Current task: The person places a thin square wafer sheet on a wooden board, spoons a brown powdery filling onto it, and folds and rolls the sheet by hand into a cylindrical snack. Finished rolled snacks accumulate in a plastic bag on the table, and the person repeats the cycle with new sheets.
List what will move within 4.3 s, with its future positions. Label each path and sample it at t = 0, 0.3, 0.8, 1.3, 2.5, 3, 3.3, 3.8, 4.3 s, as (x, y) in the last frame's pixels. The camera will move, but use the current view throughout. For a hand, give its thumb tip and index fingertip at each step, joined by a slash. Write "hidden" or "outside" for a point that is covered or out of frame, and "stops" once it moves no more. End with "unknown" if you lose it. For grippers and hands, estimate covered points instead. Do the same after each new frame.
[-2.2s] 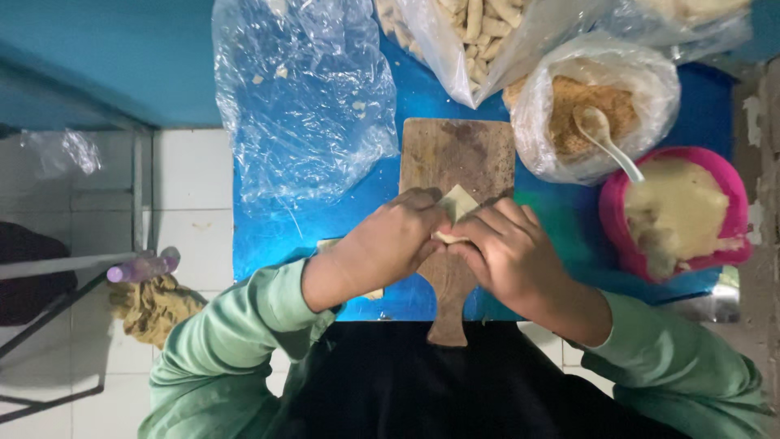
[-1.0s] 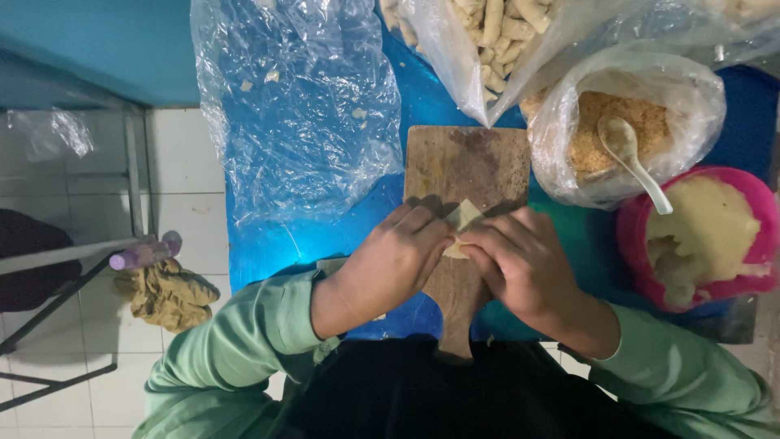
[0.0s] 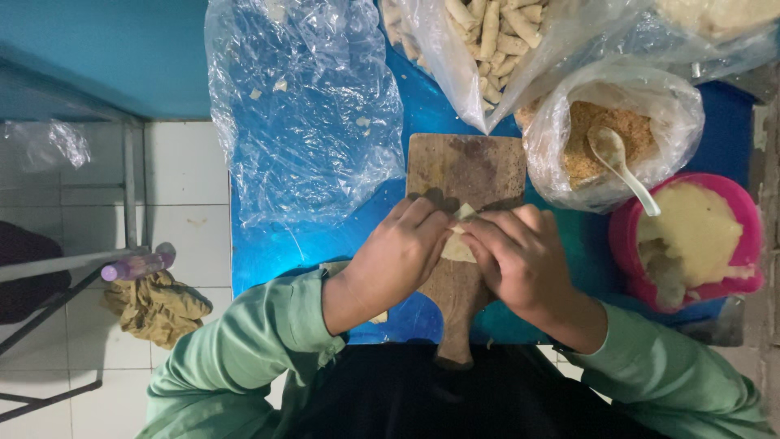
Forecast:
thin wafer sheet rolled into a snack: (461, 221) (456, 221) (443, 232) (462, 228) (468, 281) (465, 285) stops
left hand: (445, 239)/(448, 224) (445, 235)/(447, 210) (441, 251)/(440, 223) (431, 250)/(430, 229) (461, 291)/(469, 276) (458, 291)/(468, 278) (459, 293)/(473, 279) (464, 295)/(476, 287) (461, 294)/(480, 282)
right hand: (466, 239)/(463, 222) (472, 238)/(461, 218) (466, 246)/(454, 226) (481, 234)/(483, 211) (615, 326)/(651, 307) (600, 303)/(620, 291) (599, 301)/(623, 301) (530, 341)/(531, 315) (496, 322)/(480, 297)

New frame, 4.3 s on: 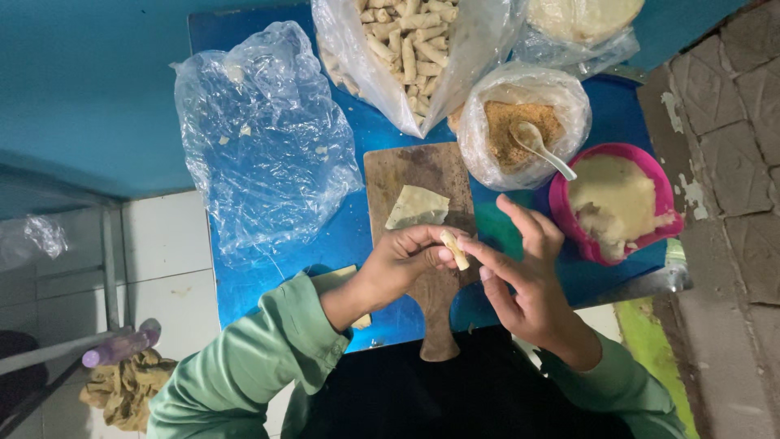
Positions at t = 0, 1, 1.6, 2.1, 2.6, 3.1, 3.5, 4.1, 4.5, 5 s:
right hand: (484, 266)/(463, 241) (495, 261)/(464, 248) (491, 264)/(466, 248) (502, 264)/(477, 248) (500, 265)/(465, 256) (493, 267)/(472, 245) (487, 271)/(463, 251) (488, 276)/(460, 253) (570, 249)/(584, 237) (575, 247)/(587, 238)

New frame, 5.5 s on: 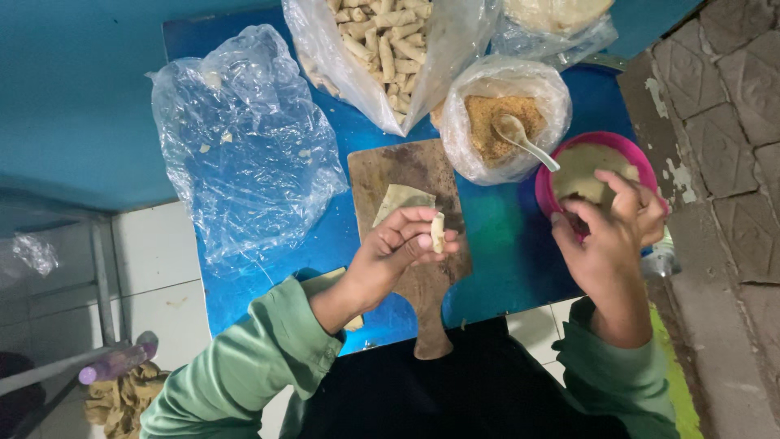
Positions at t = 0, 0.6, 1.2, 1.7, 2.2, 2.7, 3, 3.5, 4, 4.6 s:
right hand: (554, 220)/(564, 213) (553, 222)/(571, 223) (465, 269)/(452, 238) (473, 260)/(446, 240) (484, 256)/(456, 245) (487, 257)/(451, 252) (486, 256)/(448, 249) (482, 251)/(448, 244) (491, 258)/(453, 255) (489, 261)/(458, 254)

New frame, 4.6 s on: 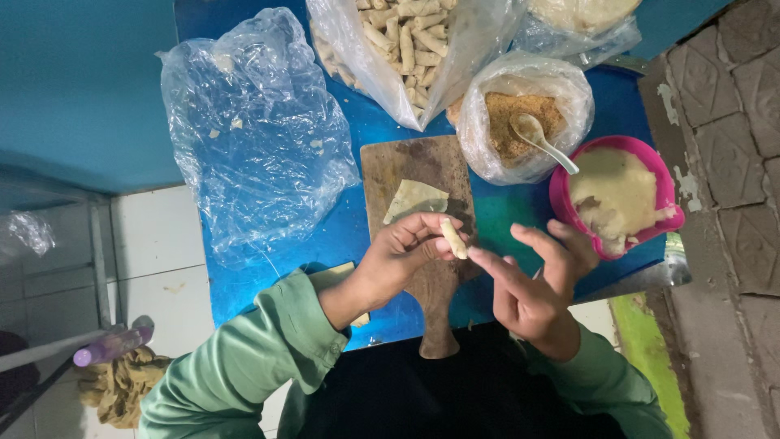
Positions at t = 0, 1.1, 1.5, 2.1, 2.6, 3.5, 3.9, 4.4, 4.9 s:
thin wafer sheet rolled into a snack: (416, 200) (416, 200) (427, 206) (430, 203) (424, 213) (423, 224) stops
white plastic spoon: (540, 141) (540, 141) (540, 141) (540, 141) (540, 141) (540, 141) (538, 142) (529, 134) (527, 178)
left hand: (445, 243)/(457, 225) (420, 104)/(438, 76) (420, 189)/(417, 179) (430, 249)/(425, 235) (402, 254)/(413, 234) (398, 236)/(385, 222) (396, 242)/(388, 234) (401, 246)/(389, 241) (396, 242)/(388, 232)
right hand: (506, 261)/(475, 254) (504, 280)/(492, 270) (590, 249)/(606, 241) (577, 256)/(599, 234) (456, 222)/(415, 196) (506, 207)/(493, 194) (552, 168)/(564, 153) (551, 140)/(545, 135) (568, 188)/(560, 187)

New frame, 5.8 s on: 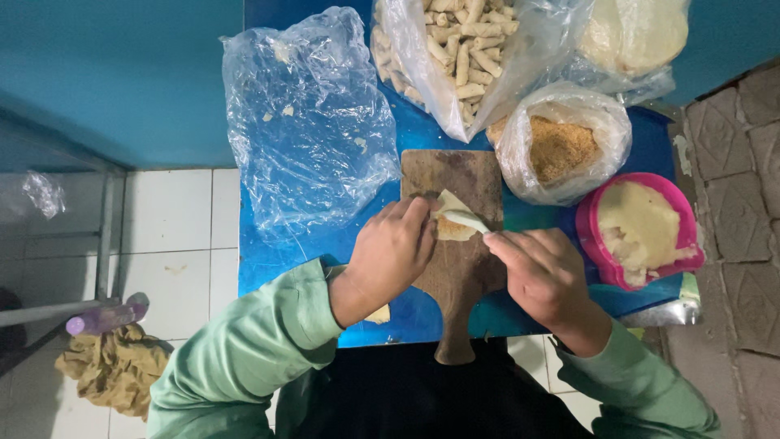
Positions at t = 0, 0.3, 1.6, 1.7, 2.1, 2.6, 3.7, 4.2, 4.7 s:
thin wafer sheet rolled into a snack: (453, 218) (453, 217) (453, 215) (452, 214) (449, 212) (447, 208) (448, 203) (450, 200) (447, 196)
white plastic spoon: (470, 221) (492, 214) (559, 164) stops
left hand: (432, 224)/(432, 207) (433, 224)/(437, 199) (444, 218)/(454, 191) (442, 221)/(452, 190) (440, 230)/(446, 217) (445, 233)/(443, 214) (439, 221)/(439, 204) (440, 198)/(437, 189) (433, 204)/(433, 194)
right hand: (506, 244)/(492, 235) (534, 227)/(525, 217) (475, 215)/(480, 208) (477, 212)/(478, 205) (471, 218)/(471, 205) (465, 215)/(461, 208) (460, 211)/(459, 200) (460, 200)/(466, 190) (460, 194)/(460, 187)

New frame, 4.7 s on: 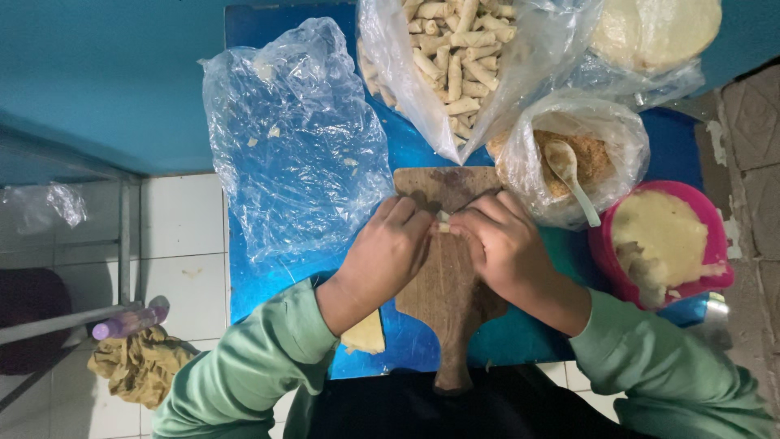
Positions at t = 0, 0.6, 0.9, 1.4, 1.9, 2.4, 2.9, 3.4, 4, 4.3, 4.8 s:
stack of pale wafer sheets: (364, 332) (364, 332) (364, 332) (364, 332) (383, 347) (410, 286) (455, 219) (446, 217) (403, 195) (385, 185) (423, 218)
thin pale wafer sheet: hidden hidden hidden hidden hidden hidden hidden hidden hidden (437, 208) (455, 224)
left hand: (426, 237)/(425, 227) (430, 233)/(425, 225) (427, 236)/(428, 212) (443, 225)/(442, 210) (383, 306)/(379, 284) (391, 294)/(380, 285) (447, 241)/(456, 203) (439, 235)/(444, 199) (381, 209)/(386, 182) (369, 201)/(372, 172) (412, 217)/(421, 197)
right hand: (454, 229)/(454, 223) (457, 230)/(445, 214) (466, 229)/(445, 204) (489, 255)/(491, 234) (489, 282)/(490, 265) (459, 284)/(463, 277) (462, 239)/(463, 228) (454, 238)/(459, 227) (515, 196)/(519, 186) (434, 235)/(434, 226) (453, 243)/(467, 229)

